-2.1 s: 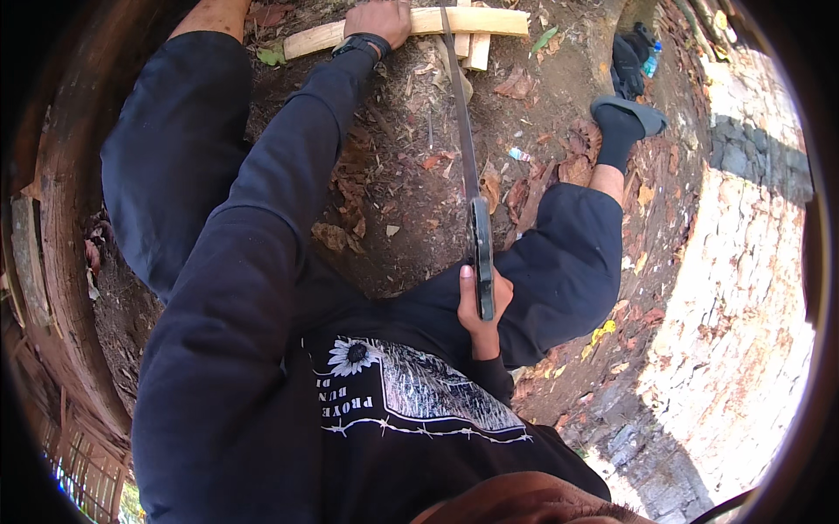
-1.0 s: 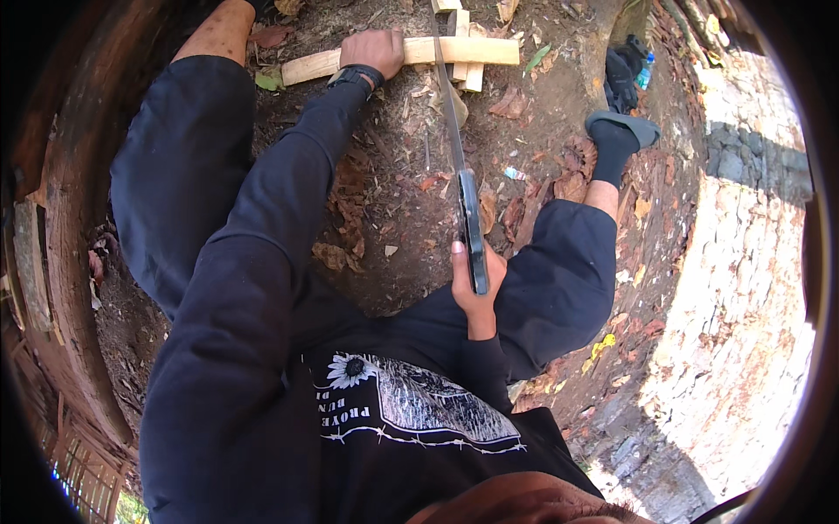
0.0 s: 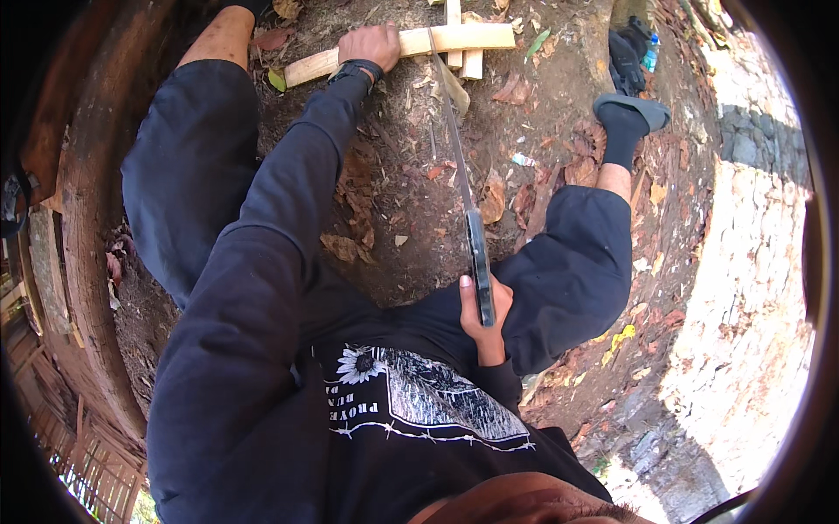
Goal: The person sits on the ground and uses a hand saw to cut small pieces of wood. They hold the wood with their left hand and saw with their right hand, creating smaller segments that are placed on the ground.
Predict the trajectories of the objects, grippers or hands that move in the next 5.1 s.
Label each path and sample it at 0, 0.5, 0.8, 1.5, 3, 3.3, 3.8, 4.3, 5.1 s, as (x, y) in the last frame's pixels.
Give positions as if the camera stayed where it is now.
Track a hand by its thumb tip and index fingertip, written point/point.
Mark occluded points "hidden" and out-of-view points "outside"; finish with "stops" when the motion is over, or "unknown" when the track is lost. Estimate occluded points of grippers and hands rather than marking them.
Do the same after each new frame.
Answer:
hand saw with black handle: (465, 186) (458, 156) (449, 102) (445, 89) (460, 134) (451, 130) (445, 98) (451, 109) (455, 117)
left hand: (393, 23)/(380, 43) (391, 21)/(379, 42) (393, 22)/(379, 43) (395, 20)/(383, 42) (395, 25)/(381, 47) (393, 22)/(381, 43) (396, 25)/(383, 48) (408, 50)/(393, 43) (399, 39)/(378, 24)
right hand: (463, 267)/(466, 265) (452, 230)/(455, 230) (445, 177)/(450, 192) (435, 160)/(439, 169) (454, 208)/(456, 210) (446, 201)/(450, 209) (437, 151)/(441, 164) (439, 172)/(443, 179) (450, 189)/(453, 193)

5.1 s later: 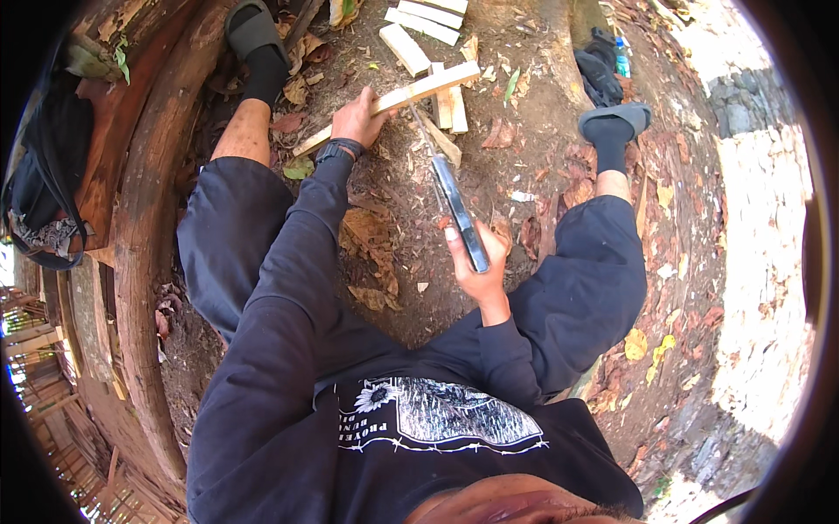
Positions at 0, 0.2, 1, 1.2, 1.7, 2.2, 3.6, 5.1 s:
hand saw with black handle: (443, 170) (461, 142) (475, 149) (468, 149) (450, 149) (452, 154) (451, 149) (469, 200)
left hand: (395, 111)/(375, 100) (403, 113)/(387, 102) (403, 115)/(392, 103) (405, 115)/(392, 102) (409, 116)/(392, 102) (409, 115)/(395, 97) (395, 96)/(387, 108) (389, 97)/(381, 121)
right hand: (449, 231)/(454, 234) (469, 227)/(472, 220) (485, 236)/(489, 237) (479, 234)/(484, 231) (470, 225)/(472, 229) (472, 230)/(477, 237) (472, 224)/(476, 232) (488, 283)/(491, 287)

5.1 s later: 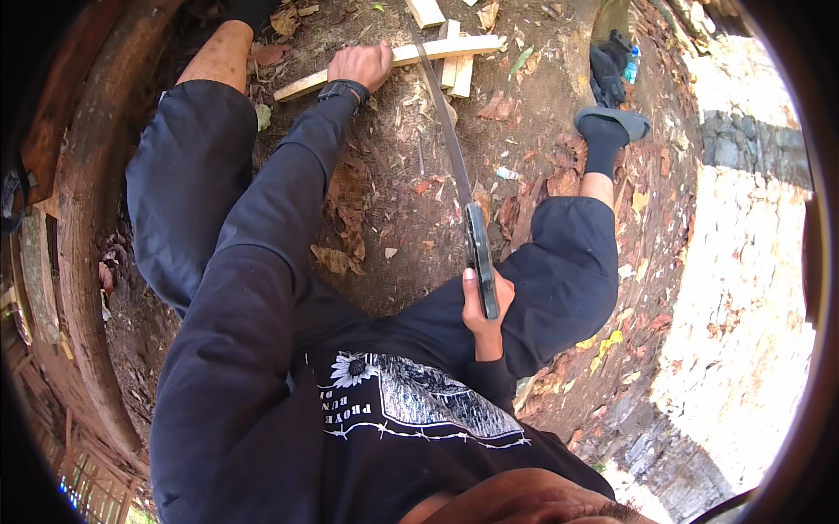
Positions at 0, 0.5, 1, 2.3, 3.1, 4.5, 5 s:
hand saw with black handle: (460, 170) (457, 179) (455, 172) (447, 109) (446, 113) (449, 104) (449, 111)
left hand: (388, 43)/(371, 67) (384, 42)/(368, 66) (385, 42)/(369, 66) (400, 48)/(386, 57) (412, 57)/(396, 58) (402, 61)/(392, 44) (396, 57)/(389, 37)
right hand: (468, 262)/(469, 265) (461, 254)/(464, 258) (457, 244)/(460, 248) (444, 190)/(440, 187) (445, 195)/(444, 193) (446, 174)/(446, 180) (445, 182)/(445, 192)

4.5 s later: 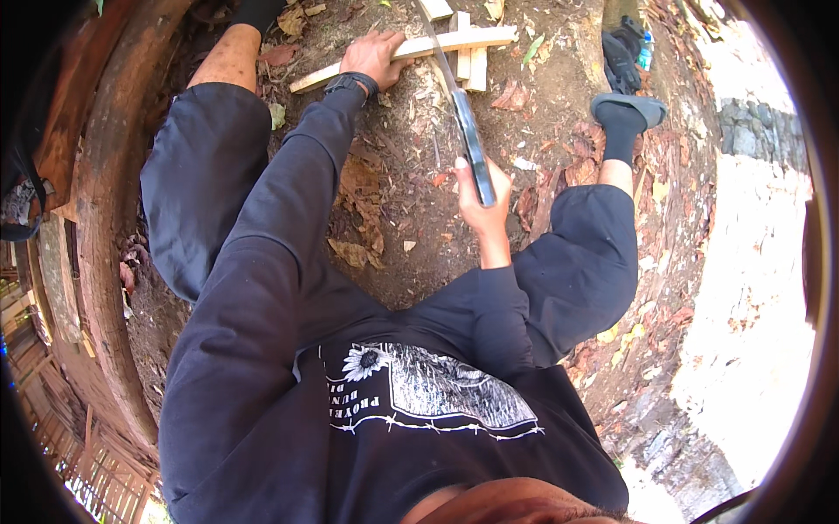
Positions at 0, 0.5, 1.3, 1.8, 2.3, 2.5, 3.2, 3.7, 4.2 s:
hand saw with black handle: (458, 94) (458, 101) (464, 162) (449, 115) (455, 116) (455, 112) (461, 110) (453, 136) (468, 120)
right hand: (459, 164)/(459, 171) (459, 173)/(459, 183) (464, 236)/(468, 228) (453, 188)/(452, 183) (452, 185)/(453, 183) (456, 187)/(455, 181) (466, 189)/(470, 198) (458, 200)/(468, 217) (477, 210)/(480, 216)

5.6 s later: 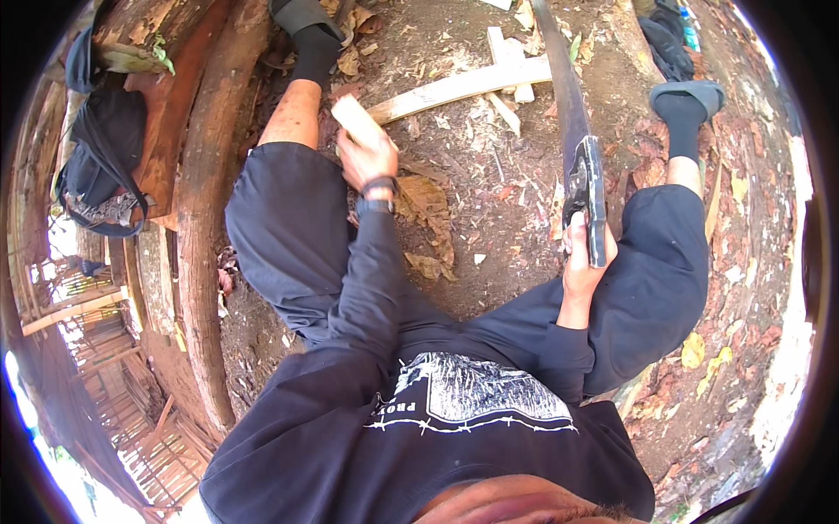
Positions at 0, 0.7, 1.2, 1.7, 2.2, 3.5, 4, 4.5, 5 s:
hand saw with black handle: (574, 128) (587, 130) (580, 127) (577, 125) (565, 122) (509, 112) (501, 114) (500, 100) (508, 99)
long pale wooden plank: (448, 89) (453, 79) (463, 100) (463, 100) (451, 88) (450, 78) (454, 94) (451, 74) (453, 73)
short pale wooden block: (358, 123) (373, 158) (377, 141) (381, 115) stops
left hand: (387, 130)/(347, 122) (394, 103)/(397, 79) (405, 166)/(363, 133) (399, 139)/(362, 118) (460, 102)/(444, 74) (447, 67)/(442, 73) (450, 76)/(448, 85) (441, 58)/(433, 69) (446, 54)/(438, 69)
right hand: (578, 217)/(576, 214) (582, 219)/(583, 216) (579, 216)/(576, 216) (576, 216)/(573, 214) (571, 218)/(569, 218) (523, 179)/(526, 182) (507, 184)/(509, 190) (513, 167)/(516, 166) (521, 165)/(526, 175)

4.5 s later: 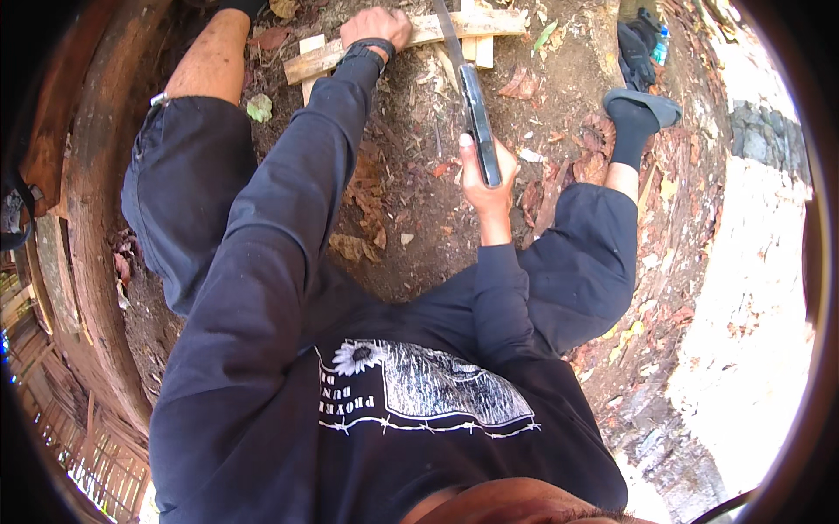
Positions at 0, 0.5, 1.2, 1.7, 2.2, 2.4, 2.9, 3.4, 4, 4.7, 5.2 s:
hand saw with black handle: (464, 72) (473, 72) (474, 88) (470, 70) (500, 127) (501, 134) (479, 141) (463, 83) (463, 76) (466, 113) (467, 92)
long pale wooden plank: (408, 31) (411, 31) (411, 31) (409, 30) (390, 18) (393, 20) (407, 32) (412, 48) (408, 35) (406, 42) (402, 31)
left hand: (397, 12)/(380, 23) (404, 8)/(386, 23) (395, 10)/(379, 20) (395, 10)/(381, 20) (383, 6)/(377, 14) (381, 4)/(369, 13) (398, 13)/(384, 27) (404, 20)/(389, 34) (395, 11)/(384, 19) (396, 16)/(383, 28) (394, 9)/(380, 24)
right hand: (464, 147)/(466, 145) (473, 146)/(475, 156) (477, 167)/(478, 175) (470, 140)/(475, 152) (505, 204)/(504, 210) (514, 212)/(515, 216) (480, 217)/(483, 223) (456, 156)/(459, 164) (462, 154)/(465, 159) (463, 196)/(467, 206) (469, 166)/(467, 173)

